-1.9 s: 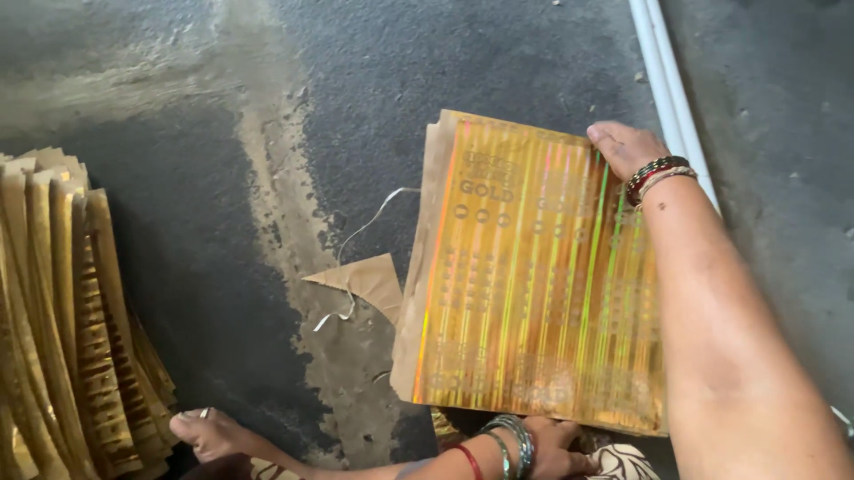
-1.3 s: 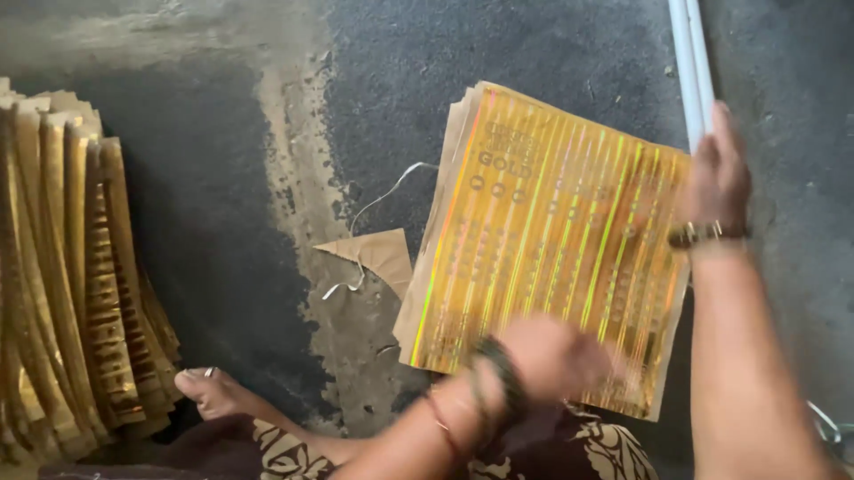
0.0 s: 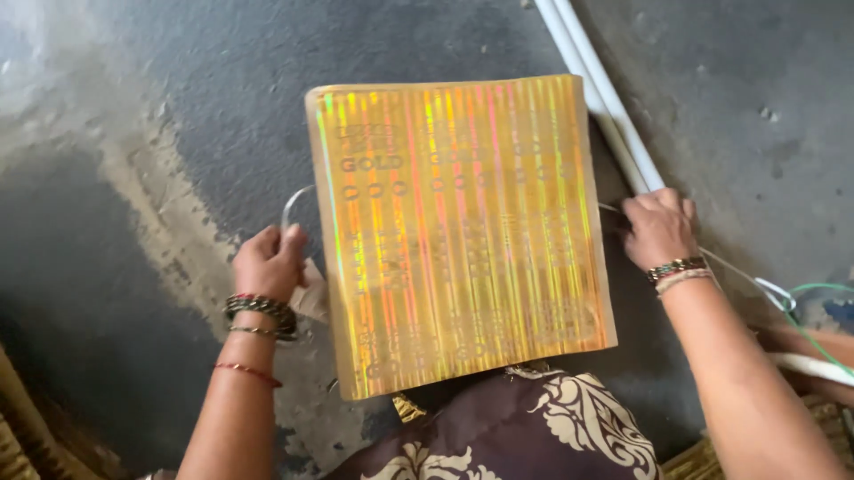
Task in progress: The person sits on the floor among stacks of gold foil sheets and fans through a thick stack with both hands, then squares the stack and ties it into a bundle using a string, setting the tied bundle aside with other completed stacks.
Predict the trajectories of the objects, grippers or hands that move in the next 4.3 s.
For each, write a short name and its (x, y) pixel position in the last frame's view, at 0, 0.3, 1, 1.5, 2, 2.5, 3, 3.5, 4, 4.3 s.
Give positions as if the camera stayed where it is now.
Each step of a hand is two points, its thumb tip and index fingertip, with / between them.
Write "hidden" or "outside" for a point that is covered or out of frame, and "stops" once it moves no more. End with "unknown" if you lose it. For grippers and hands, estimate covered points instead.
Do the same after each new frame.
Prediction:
stack of striped gold foil sheets: (460, 233) (460, 233) (460, 233) (460, 233) (460, 233) (460, 233) (463, 293) (406, 290) (405, 279) (390, 278)
white string: (300, 193) (302, 185) (330, 126) (365, 112) (278, 111) stops
left hand: (295, 228)/(303, 242) (261, 188)/(273, 217) (272, 101)/(262, 106) (301, 81)/(284, 73) outside/(339, 446) outside (437, 372)/(444, 361) (418, 397)/(401, 371) (379, 401)/(363, 383) (345, 410)/(331, 376)
right hand: (627, 223)/(625, 205) (634, 209)/(627, 207) (678, 221)/(671, 225) (709, 246)/(705, 254) (637, 375)/(631, 341) (644, 350)/(633, 326) (587, 297)/(582, 271) (428, 251)/(417, 230) (446, 122)/(431, 105) (395, 87)/(396, 87)

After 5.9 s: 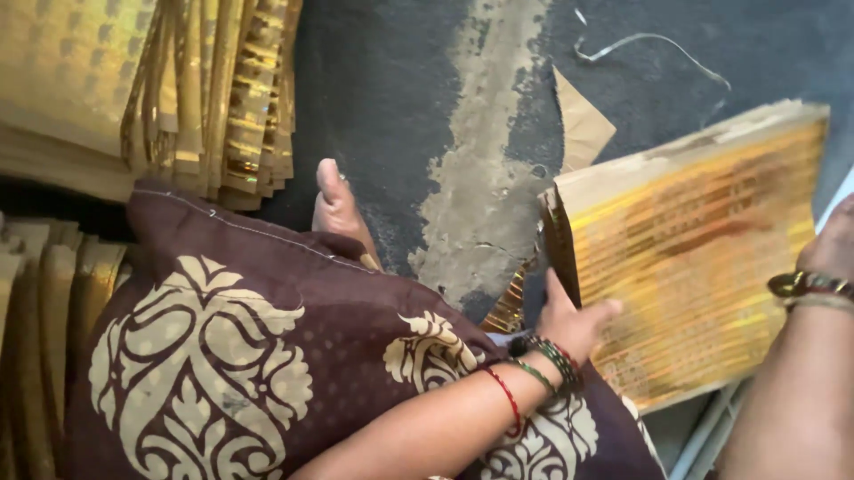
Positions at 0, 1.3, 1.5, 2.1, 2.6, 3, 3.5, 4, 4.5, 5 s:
stack of striped gold foil sheets: (687, 256) outside outside outside outside (735, 328) (733, 331) (746, 343) (750, 345) (741, 338)
left hand: (616, 307)/(542, 271) outside outside outside (808, 417)/(753, 342) (770, 247)/(721, 195) (776, 232)/(710, 194) (841, 254)/(731, 219) (793, 253)/(735, 199) (794, 246)/(725, 204)

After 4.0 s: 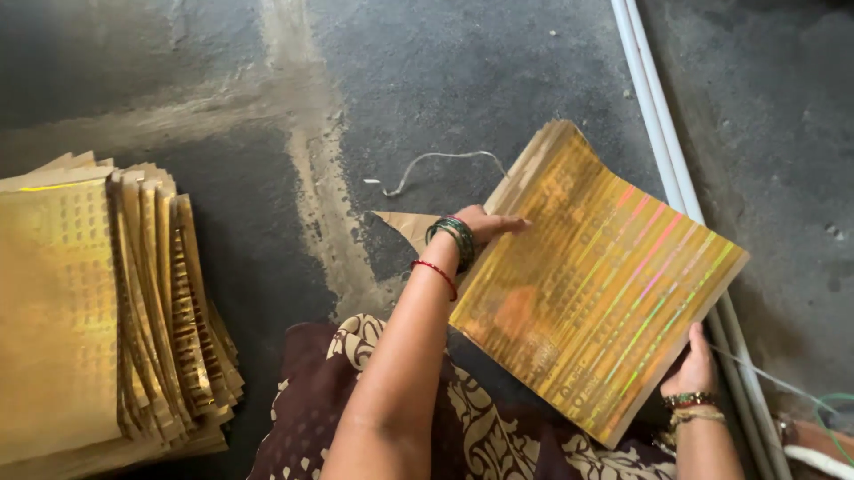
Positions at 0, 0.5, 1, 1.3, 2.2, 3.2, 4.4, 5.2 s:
stack of striped gold foil sheets: (596, 284) (601, 284) (601, 279) (598, 283) (602, 279) (545, 286) (639, 210) (636, 293)
left hand: (524, 225)/(484, 232) (518, 234)/(479, 217) (513, 230)/(483, 220) (510, 228)/(487, 218) (513, 208)/(488, 212) (478, 242)/(471, 237) (487, 271)/(475, 202) (500, 324)/(480, 235)
right hand: (697, 323)/(674, 309) (698, 316)/(672, 302) (694, 318)/(673, 304) (692, 321)/(672, 308) (692, 321)/(672, 307) (697, 327)/(662, 312) (674, 338)/(683, 314) (731, 401)/(735, 393)

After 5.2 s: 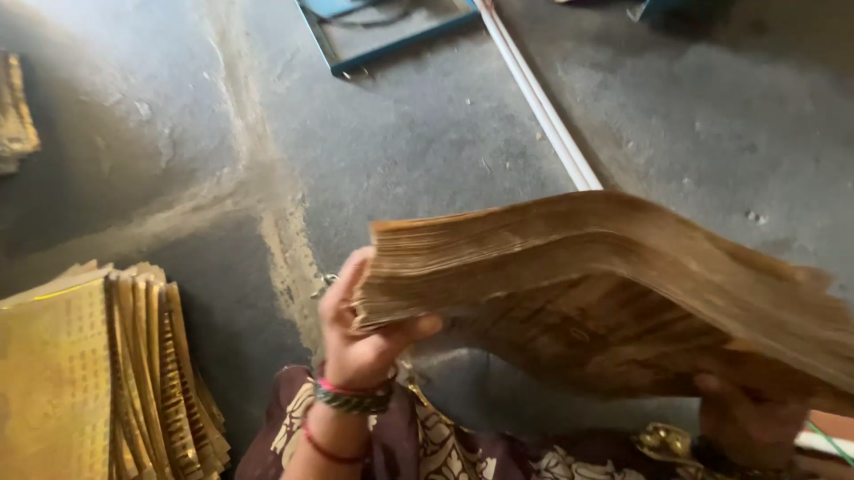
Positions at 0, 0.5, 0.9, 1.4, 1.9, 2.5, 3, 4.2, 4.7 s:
stack of striped gold foil sheets: (587, 293) (547, 283) (579, 288) (551, 275) (582, 275) (571, 276) (561, 285) (544, 292) (540, 283)
left hand: (436, 317)/(410, 251) (429, 298)/(408, 245) (412, 306)/(389, 255) (435, 321)/(404, 239) (423, 303)/(403, 242) (435, 331)/(343, 215) (493, 337)/(463, 183) (426, 280)/(439, 207) (415, 282)/(397, 219)
right hand: (703, 381)/(704, 373) (623, 341)/(623, 321) (663, 361)/(670, 342) (629, 348)/(623, 330) (664, 353)/(673, 329) (636, 341)/(636, 316) (633, 352)/(640, 332) (617, 346)/(628, 321) (616, 342)/(625, 326)

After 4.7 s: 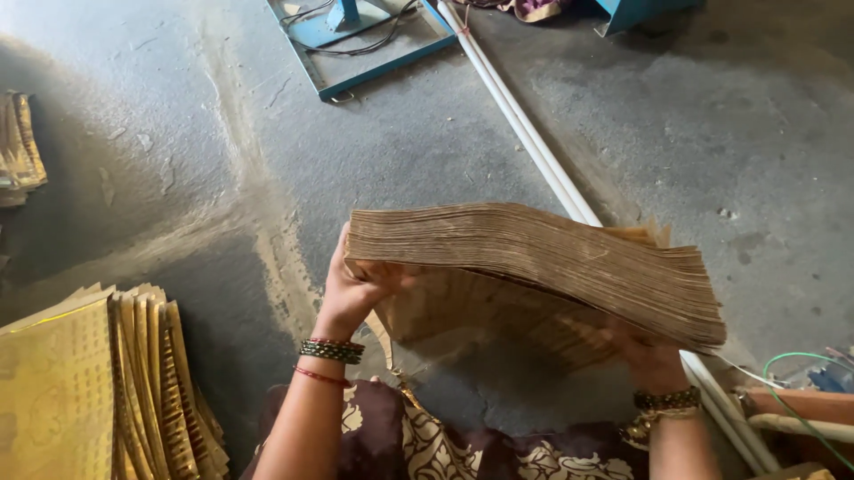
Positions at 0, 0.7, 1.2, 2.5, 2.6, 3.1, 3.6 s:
stack of striped gold foil sheets: (527, 280) (551, 291) (551, 291) (507, 290) (508, 294) (497, 291) (497, 291)
white string: (741, 369) (741, 369) (741, 369) (741, 369) (741, 369) (417, 232) (408, 233)
left hand: (404, 279)/(384, 222) (427, 307)/(397, 250) (424, 321)/(417, 297) (437, 256)/(418, 262) (417, 250)/(406, 261) (396, 268)/(389, 280) (346, 253)/(356, 259)
right hand: (607, 335)/(614, 319) (624, 344)/(636, 321) (598, 349)/(600, 334) (578, 297)/(582, 295) (589, 298)/(591, 301) (663, 326)/(676, 313) (680, 311)/(673, 326)

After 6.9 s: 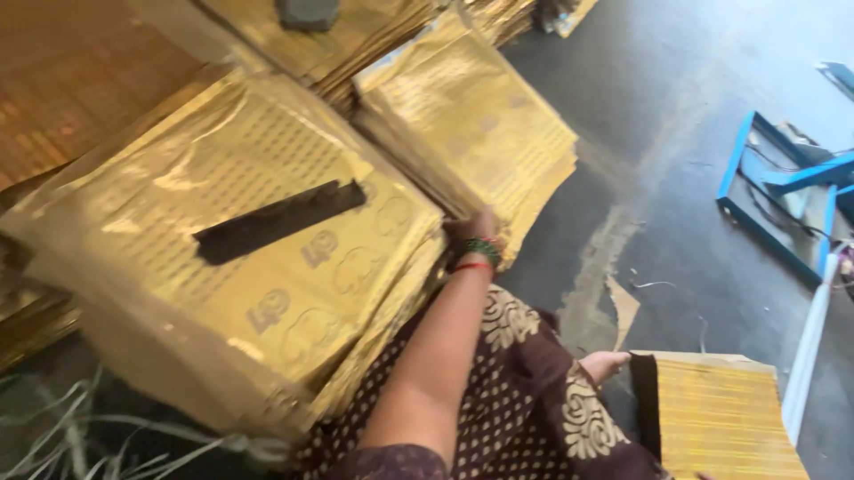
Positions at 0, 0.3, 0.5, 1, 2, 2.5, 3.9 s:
stack of bear-print gold foil sheets: (464, 113) (457, 124) (464, 122) (458, 134) (513, 451) outside (706, 340)
left hand: (485, 203)/(455, 215) (455, 200)/(447, 206) (457, 194)/(448, 198) (457, 190)/(466, 193) (360, 412)/(366, 374) outside/(604, 395) (625, 297)/(629, 263)

